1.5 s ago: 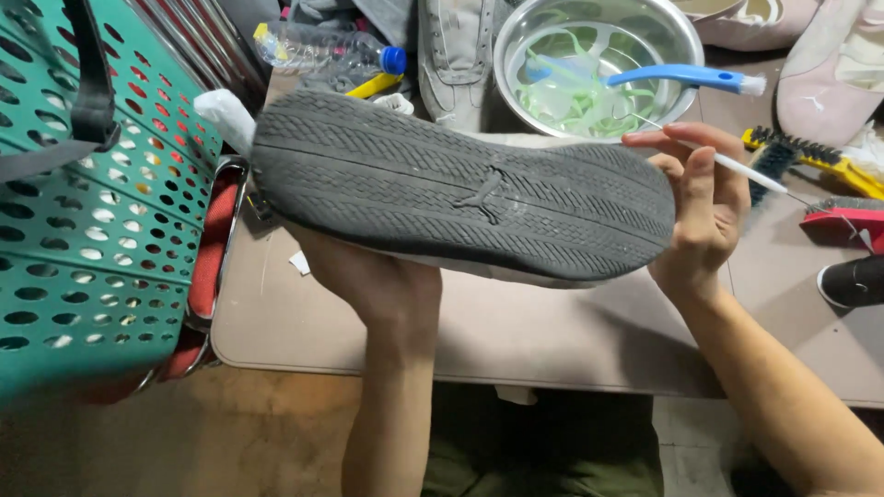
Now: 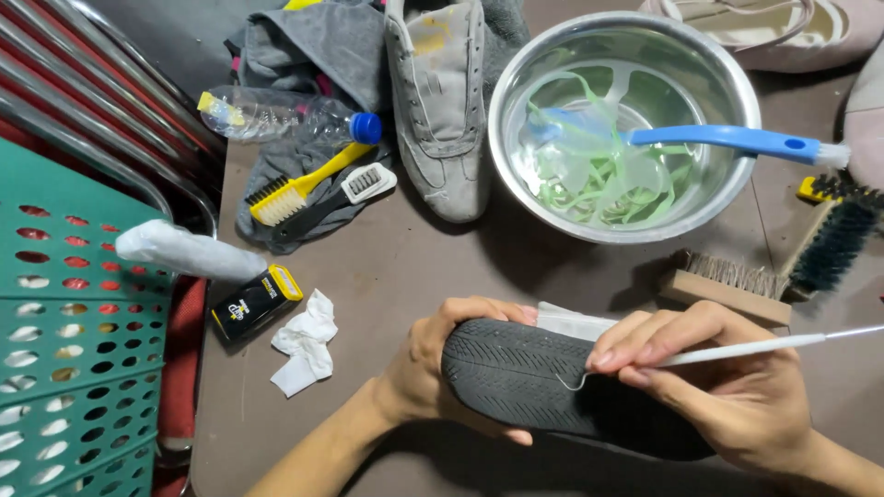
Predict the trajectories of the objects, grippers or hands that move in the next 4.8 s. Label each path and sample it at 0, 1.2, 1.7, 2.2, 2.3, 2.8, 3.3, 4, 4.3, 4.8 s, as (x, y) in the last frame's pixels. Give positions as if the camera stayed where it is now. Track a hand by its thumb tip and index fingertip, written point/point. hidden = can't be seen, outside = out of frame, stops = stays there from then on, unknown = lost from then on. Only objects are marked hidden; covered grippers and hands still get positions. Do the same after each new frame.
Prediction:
light grey sneaker with black treaded sole: (580, 389) (566, 376) (569, 379) (568, 381) (570, 383) (575, 389) stops
white-handled metal dental pick: (722, 352) (711, 364) (729, 388) (718, 378) (721, 372) (740, 365) (736, 362) (733, 361) (734, 361) (738, 354)
right hand: (638, 377)/(646, 365) (636, 385)/(639, 370) (682, 404)/(649, 381) (638, 391)/(638, 377) (640, 387)/(634, 374) (663, 373)/(670, 360) (639, 381)/(647, 370) (637, 382)/(648, 365) (631, 378)/(648, 364) (638, 365)/(660, 365)

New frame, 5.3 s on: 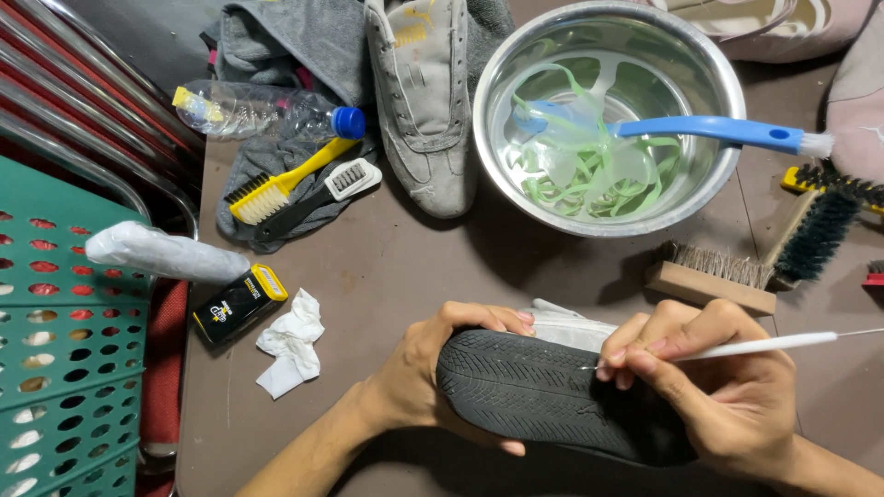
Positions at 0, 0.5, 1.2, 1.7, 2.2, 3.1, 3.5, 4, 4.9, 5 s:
white-handled metal dental pick: (740, 348) (739, 357) (743, 445) (751, 439) (741, 431) (750, 434) (744, 428) (740, 403) (737, 369) (738, 365)
right hand: (641, 362)/(663, 362) (631, 375)/(653, 365) (624, 408)/(651, 411) (636, 412)/(649, 405) (630, 411)/(636, 400) (626, 413)/(655, 417) (629, 413)/(645, 400) (640, 396)/(647, 390) (635, 378)/(656, 375) (635, 375)/(658, 372)

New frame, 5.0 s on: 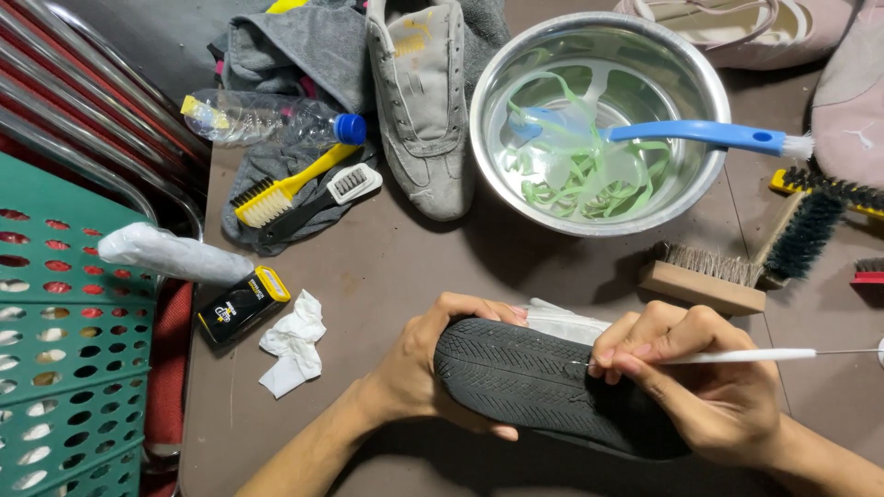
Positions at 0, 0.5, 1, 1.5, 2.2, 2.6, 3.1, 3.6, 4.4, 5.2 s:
white-handled metal dental pick: (724, 356) (722, 378) (728, 430) (740, 447) (725, 395) (725, 372) (725, 406) (740, 411) (731, 460) (732, 455)
right hand: (626, 368)/(647, 365) (621, 387)/(635, 368) (616, 398)/(637, 400) (630, 408)/(641, 409) (629, 389)/(635, 380) (624, 377)/(644, 370) (622, 395)/(642, 386) (640, 394)/(659, 387) (617, 409)/(640, 412) (616, 411)/(634, 405)

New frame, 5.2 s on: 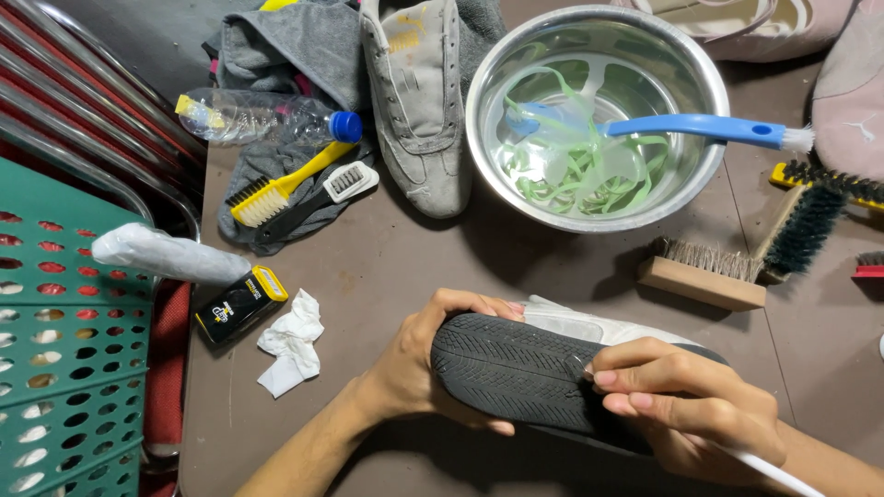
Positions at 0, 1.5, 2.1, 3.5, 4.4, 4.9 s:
white-handled metal dental pick: (732, 450) (731, 451) (736, 451) (735, 447) (738, 470) (731, 416)
right hand: (615, 407)/(633, 401) (615, 407)/(633, 404) (622, 410)/(636, 402) (623, 400)/(639, 396) (640, 422)/(630, 413) (636, 393)/(651, 389)

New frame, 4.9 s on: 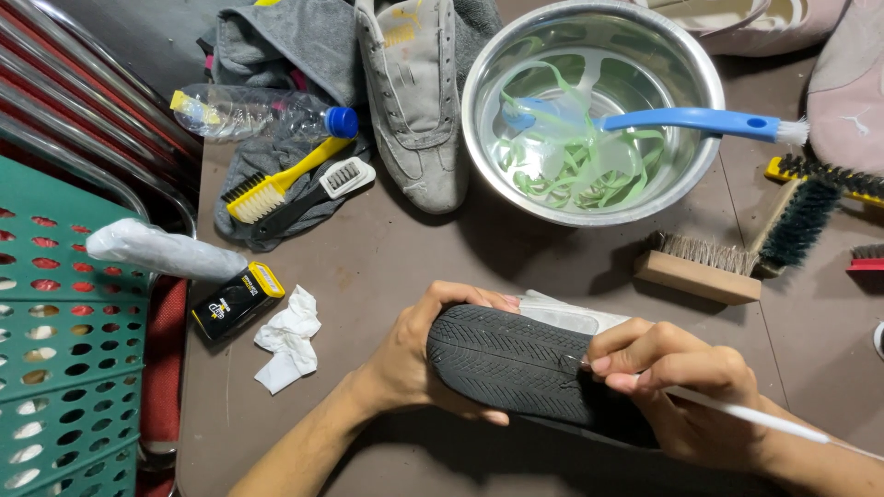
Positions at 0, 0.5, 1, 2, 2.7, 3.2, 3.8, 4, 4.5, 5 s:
white-handled metal dental pick: (727, 409) (728, 375) (725, 371) (728, 318) (728, 347) (725, 444) (722, 467) (731, 446) (734, 426) (729, 420)
right hand: (632, 387)/(647, 383) (634, 370)/(654, 362) (631, 366)/(653, 362) (629, 336)/(658, 334) (631, 356)/(661, 352) (626, 389)/(672, 412) (620, 402)/(665, 433) (634, 394)/(697, 422) (631, 386)/(666, 410) (625, 382)/(648, 408)

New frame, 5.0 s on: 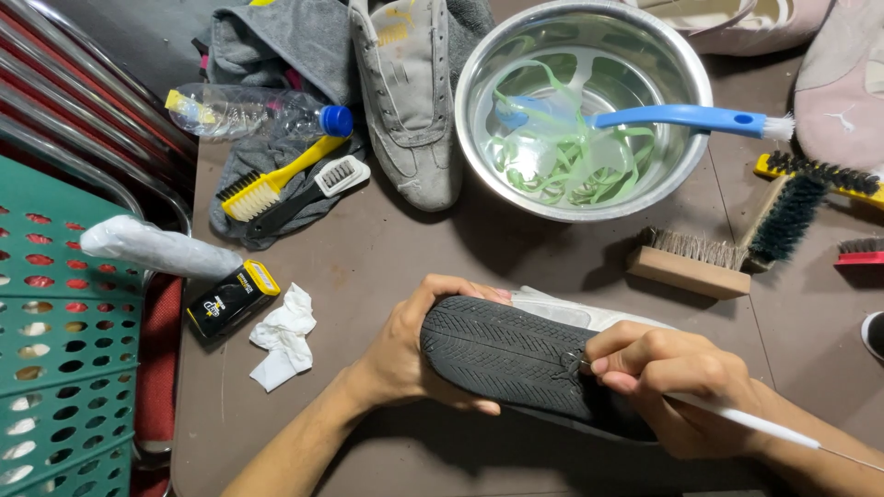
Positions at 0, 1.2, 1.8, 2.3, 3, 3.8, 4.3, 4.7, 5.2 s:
white-handled metal dental pick: (720, 411) (724, 387) (717, 374) (722, 329) (720, 356) (715, 390) (726, 402) (714, 399) (726, 398)
right hand: (617, 376)/(641, 401) (627, 369)/(653, 374) (621, 363)/(639, 372) (621, 338)/(649, 341) (616, 358)/(633, 353) (615, 371)/(615, 388) (619, 375)/(648, 382) (608, 373)/(634, 379) (620, 377)/(637, 386)

